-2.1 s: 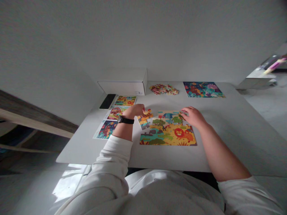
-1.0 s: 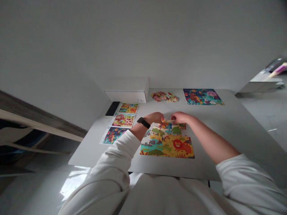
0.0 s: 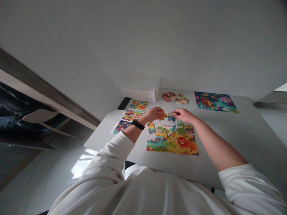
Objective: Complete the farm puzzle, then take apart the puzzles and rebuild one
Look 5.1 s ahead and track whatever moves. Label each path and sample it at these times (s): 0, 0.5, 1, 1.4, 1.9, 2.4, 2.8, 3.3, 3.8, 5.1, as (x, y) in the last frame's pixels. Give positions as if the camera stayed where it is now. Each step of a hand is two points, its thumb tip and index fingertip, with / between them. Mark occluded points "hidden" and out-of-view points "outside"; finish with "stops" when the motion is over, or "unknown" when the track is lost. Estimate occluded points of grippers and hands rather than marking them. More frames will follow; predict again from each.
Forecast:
left hand: (162, 116)/(162, 114) (150, 128)/(151, 117) (150, 117)/(152, 115) (154, 118)/(154, 113) (161, 153)/(164, 141) (157, 137)/(157, 137) (154, 122)/(155, 122) (156, 140)/(159, 133) (151, 134)/(156, 127) (151, 125)/(154, 123)
right hand: (172, 117)/(170, 116) (182, 120)/(179, 119) (192, 128)/(189, 128) (191, 131)/(188, 130) (187, 153)/(182, 145) (184, 150)/(182, 146) (187, 144)/(185, 143) (187, 147)/(183, 142) (180, 141)/(176, 142) (179, 135)/(174, 131)

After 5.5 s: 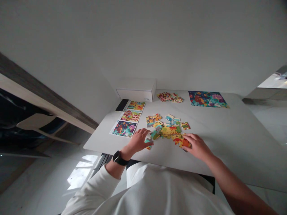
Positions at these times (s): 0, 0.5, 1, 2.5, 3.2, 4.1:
left hand: (153, 143)/(152, 132) (145, 133)/(148, 126) (166, 137)/(168, 128) (164, 139)/(165, 131) (162, 120)/(163, 118) (156, 125)/(157, 119)
right hand: (183, 143)/(181, 136) (190, 137)/(187, 132) (174, 134)/(171, 128) (169, 129)/(168, 125) (167, 117)/(167, 117) (182, 126)/(182, 121)

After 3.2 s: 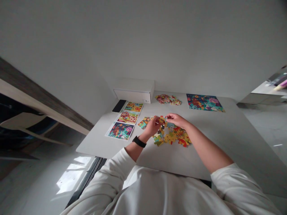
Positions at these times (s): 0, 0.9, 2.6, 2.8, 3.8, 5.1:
left hand: (160, 123)/(161, 120) (154, 128)/(155, 121) (161, 121)/(161, 115) (160, 120)/(158, 114) (161, 124)/(161, 117) (158, 137)/(159, 131)
right hand: (166, 120)/(166, 119) (180, 129)/(180, 124) (163, 121)/(161, 118) (164, 116)/(163, 113) (188, 142)/(187, 134) (171, 118)/(171, 115)

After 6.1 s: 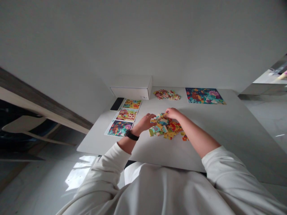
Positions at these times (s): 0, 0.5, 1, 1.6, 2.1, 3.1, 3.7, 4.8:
yellow safari animal jigsaw puzzle: (167, 127) (170, 127) (171, 127) (168, 128) (166, 128) (165, 128) (167, 128) (153, 107)
left hand: (155, 123)/(156, 118) (155, 136)/(157, 128) (162, 130)/(164, 120) (163, 121)/(163, 115) (154, 117)/(156, 114) (155, 115)/(153, 111) (163, 138)/(163, 121) (151, 114)/(155, 102)
right hand: (164, 117)/(166, 114) (172, 118)/(173, 115) (186, 127)/(184, 122) (187, 138)/(183, 130) (185, 134)/(184, 128) (185, 119)/(184, 118) (171, 133)/(171, 120) (155, 113)/(154, 103)

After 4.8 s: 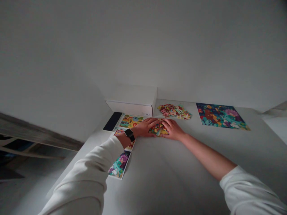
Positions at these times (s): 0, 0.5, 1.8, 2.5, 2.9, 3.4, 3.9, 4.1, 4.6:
dark blue and teal jigsaw puzzle: (221, 116) (221, 116) (221, 116) (221, 114) (232, 141) (190, 178) (181, 176) stops
left hand: (156, 137)/(161, 121) (167, 118)/(169, 112) (193, 120)/(194, 115) (207, 121)/(205, 115) (210, 149)/(209, 140) (159, 191)/(167, 176) (155, 164)/(156, 157) (159, 144)/(157, 139) (162, 140)/(158, 140)
right hand: (160, 135)/(159, 122) (181, 119)/(180, 112) (155, 185)/(140, 185) (226, 123)/(226, 118) (245, 159)/(239, 152) (211, 203)/(203, 195) (204, 157)/(198, 152) (194, 143)/(192, 141) (191, 142)/(191, 144)

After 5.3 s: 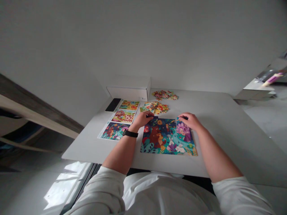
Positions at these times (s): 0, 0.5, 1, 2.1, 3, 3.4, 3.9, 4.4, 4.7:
left hand: (152, 118)/(153, 116) (152, 118)/(153, 116) (152, 117)/(153, 114) (164, 127)/(167, 125) (163, 120)/(162, 116) (164, 123)/(166, 117) (161, 121)/(160, 119) (160, 117)/(161, 115) (162, 114)/(160, 114)
right hand: (179, 118)/(178, 118) (179, 118)/(177, 118) (179, 118)/(178, 118) (180, 115)/(182, 116) (170, 125)/(171, 125) (174, 116)/(172, 117) (172, 123)/(173, 119) (172, 120)/(170, 115) (171, 120)/(170, 114)

